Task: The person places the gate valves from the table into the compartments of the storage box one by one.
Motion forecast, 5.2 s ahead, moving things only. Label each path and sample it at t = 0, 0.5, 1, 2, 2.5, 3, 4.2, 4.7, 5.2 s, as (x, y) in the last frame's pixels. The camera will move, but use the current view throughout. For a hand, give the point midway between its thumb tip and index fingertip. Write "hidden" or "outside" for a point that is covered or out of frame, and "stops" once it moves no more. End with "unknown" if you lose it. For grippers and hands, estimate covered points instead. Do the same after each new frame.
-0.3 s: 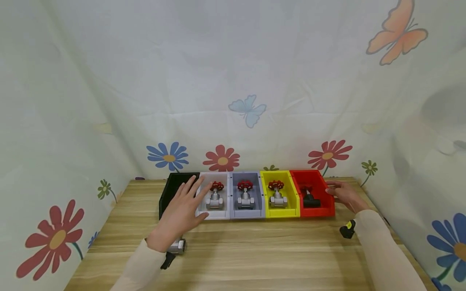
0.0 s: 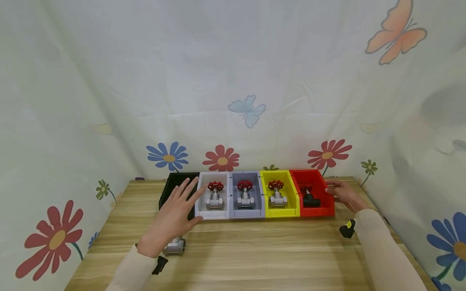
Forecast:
left hand: (201, 201) (194, 209) (188, 222) (181, 234) (180, 233) (179, 233) (179, 235) (181, 233) (179, 231)

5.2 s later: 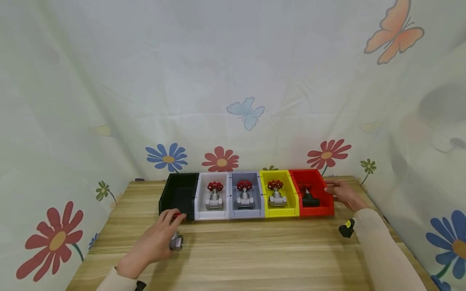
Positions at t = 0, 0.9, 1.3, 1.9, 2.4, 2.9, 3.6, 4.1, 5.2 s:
silver gate valve with red handwheel: (174, 234) (172, 220) (173, 213) (175, 203) (178, 197) (180, 195) (183, 196) (183, 198) (185, 200)
left hand: (178, 231) (174, 216) (175, 211) (176, 198) (178, 193) (180, 191) (183, 192) stops

